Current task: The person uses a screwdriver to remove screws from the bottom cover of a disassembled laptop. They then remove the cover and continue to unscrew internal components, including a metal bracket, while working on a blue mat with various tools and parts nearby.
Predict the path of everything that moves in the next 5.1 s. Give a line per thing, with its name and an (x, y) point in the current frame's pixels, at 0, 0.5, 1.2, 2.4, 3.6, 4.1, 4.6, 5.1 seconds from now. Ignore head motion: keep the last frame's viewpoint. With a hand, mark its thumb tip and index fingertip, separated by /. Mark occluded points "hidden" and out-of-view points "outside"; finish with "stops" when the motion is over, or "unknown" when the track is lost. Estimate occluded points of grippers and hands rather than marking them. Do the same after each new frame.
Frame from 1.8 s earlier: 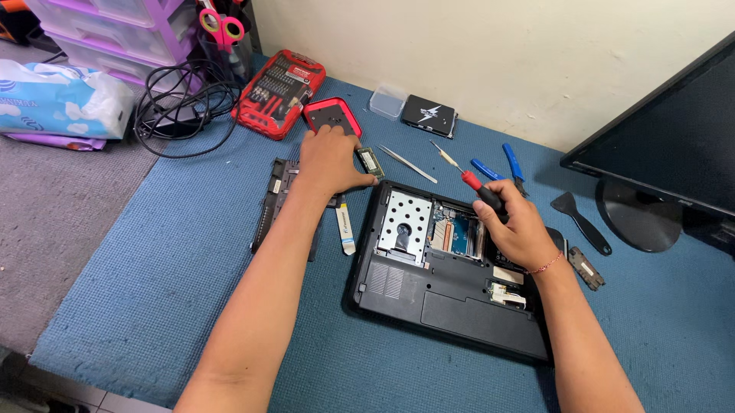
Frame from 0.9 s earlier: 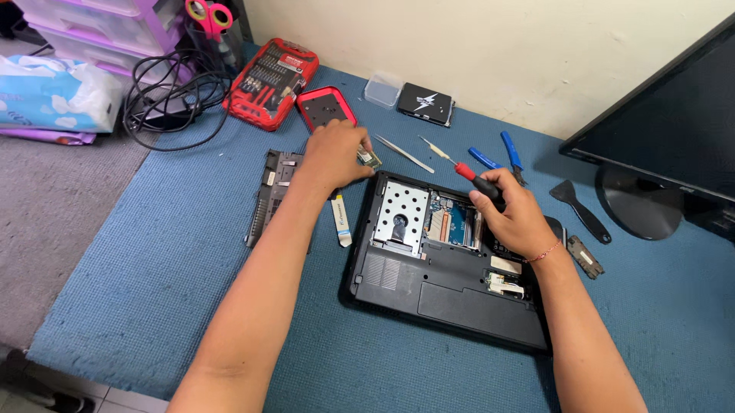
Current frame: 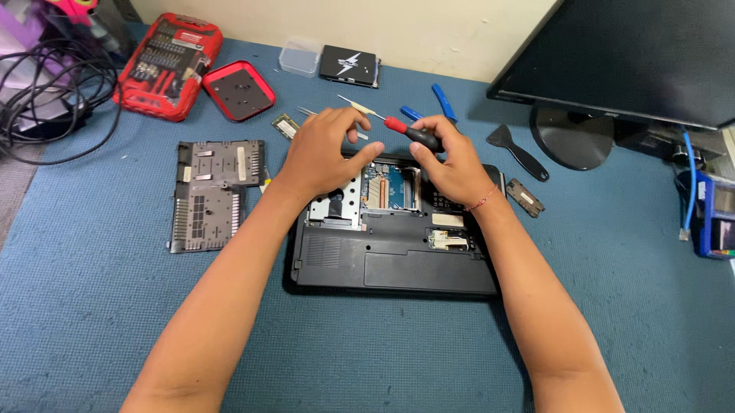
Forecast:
red and black screwdriver: (400, 127) (414, 122) (599, 201) (578, 264) (569, 272) (582, 292) (577, 285) (587, 284)
left hand: (380, 150)/(365, 132) (383, 153)/(375, 120) (393, 163)/(391, 145) (498, 300)/(505, 271) (500, 309)/(511, 273) (606, 292)/(673, 304) (605, 283)/(638, 282) (633, 290)/(623, 293)
right hand: (414, 145)/(414, 130) (431, 137)/(428, 123) (628, 188)/(601, 180) (572, 275)/(565, 253) (548, 277)/(574, 278) (547, 281)/(549, 249) (550, 281)/(547, 278) (557, 290)/(568, 297)

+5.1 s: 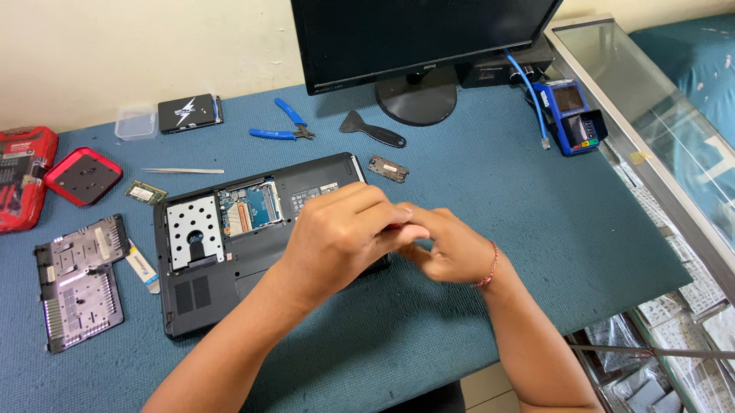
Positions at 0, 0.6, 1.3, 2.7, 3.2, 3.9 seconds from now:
left hand: (414, 220)/(400, 226) (411, 210)/(375, 224) (398, 236)/(409, 227) (393, 231)/(417, 209) (394, 227)/(403, 223) (424, 260)/(358, 228)
right hand: (393, 242)/(398, 245) (386, 241)/(395, 235) (390, 239)/(385, 241) (389, 230)/(381, 219) (395, 230)/(382, 227) (384, 250)/(384, 233)

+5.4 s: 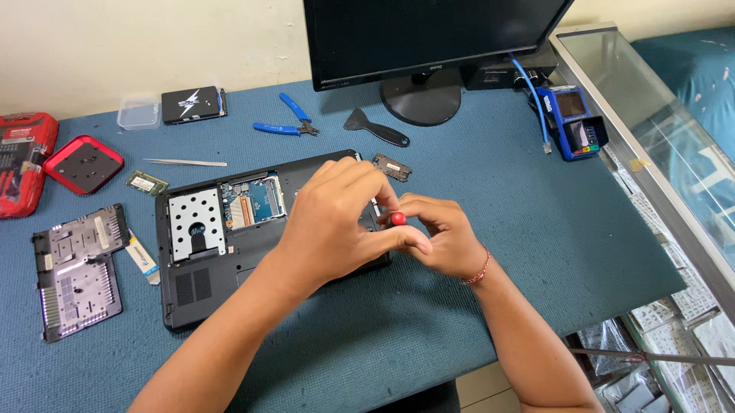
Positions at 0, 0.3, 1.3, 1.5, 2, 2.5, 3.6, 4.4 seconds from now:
left hand: (433, 245)/(385, 214) (392, 228)/(416, 211) (410, 235)/(421, 193) (378, 221)/(417, 199) (403, 231)/(407, 216) (417, 237)/(395, 196) (437, 268)/(378, 217) (424, 246)/(402, 227)
right hand: (388, 239)/(387, 223) (390, 231)/(389, 222) (385, 239)/(388, 214) (386, 239)/(387, 216) (383, 248)/(382, 229) (387, 239)/(386, 223) (393, 255)/(394, 238) (380, 264)/(396, 239)

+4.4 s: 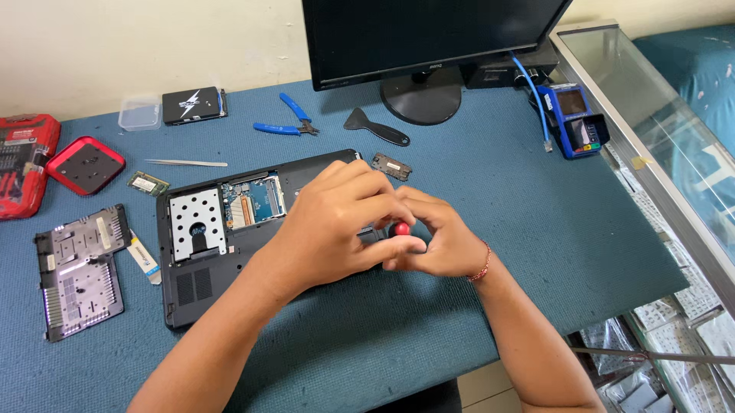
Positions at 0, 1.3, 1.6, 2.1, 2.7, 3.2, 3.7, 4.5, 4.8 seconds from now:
red and black screwdriver: (400, 231) (383, 220) (402, 203) (434, 172) (428, 171) (420, 180) (400, 189) (378, 199) (376, 193)
left hand: (423, 245)/(401, 226) (410, 231)/(370, 205) (377, 181)/(368, 182) (362, 209)/(362, 201) (387, 201)/(379, 190) (354, 223)/(360, 193) (348, 229)/(352, 193) (377, 180)/(388, 183) (395, 181)/(380, 178)
right hand: (380, 263)/(397, 237) (387, 243)/(381, 219) (396, 219)/(392, 195) (439, 177)/(446, 149) (431, 174)/(441, 155) (413, 188)/(427, 165) (392, 197)/(405, 176) (369, 205)/(371, 204) (372, 208)/(371, 211)

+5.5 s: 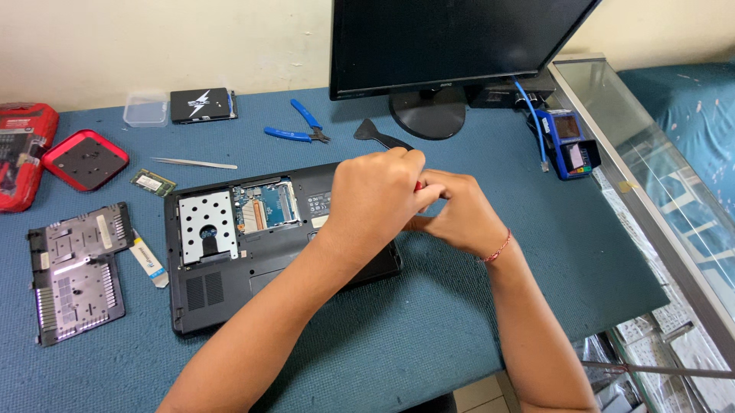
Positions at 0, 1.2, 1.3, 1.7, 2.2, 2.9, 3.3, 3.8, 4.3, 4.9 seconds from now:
red and black screwdriver: (417, 188) (406, 193) (408, 193) (405, 191) (402, 204) (405, 196) (404, 202) (402, 196) (402, 191) (402, 207)
left hand: (427, 177)/(405, 183) (425, 188)/(400, 190) (430, 189)/(400, 189) (438, 185)/(392, 175) (408, 195)/(404, 194) (429, 193)/(393, 188) (404, 189)/(414, 188) (420, 182)/(399, 181) (425, 185)/(398, 178) (406, 191)/(407, 191)
right hand: (398, 221)/(415, 204) (392, 226)/(404, 194) (391, 223)/(408, 195) (394, 211)/(409, 207) (403, 211)/(392, 188) (390, 214)/(403, 203) (401, 209)/(397, 203) (407, 208)/(404, 196) (388, 215)/(396, 204) (403, 212)/(394, 217)

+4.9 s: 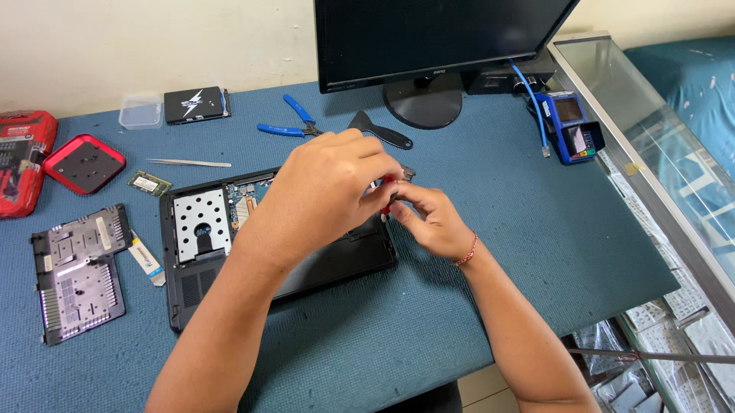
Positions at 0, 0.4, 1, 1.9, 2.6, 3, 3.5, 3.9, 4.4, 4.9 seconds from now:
red and black screwdriver: (388, 198) (390, 193) (386, 189) hidden (444, 161) (448, 158) (446, 160) (441, 161) (440, 164) (412, 170)
left hand: (389, 182)/(390, 181) (414, 174)/(383, 175) (392, 185)/(401, 173) (401, 180)/(383, 184) (366, 199)/(363, 191) (369, 191)/(364, 191) (392, 192)/(387, 188) (386, 193)/(388, 179) (375, 183)/(384, 163) (360, 182)/(351, 180)
right hand: (392, 204)/(383, 209) (371, 227)/(388, 213) (380, 214)/(380, 195) (374, 221)/(384, 210) (442, 167)/(448, 144) (452, 160)/(458, 139) (444, 159)/(450, 146) (442, 165)/(449, 141) (443, 169)/(449, 142) (414, 171)/(419, 159)

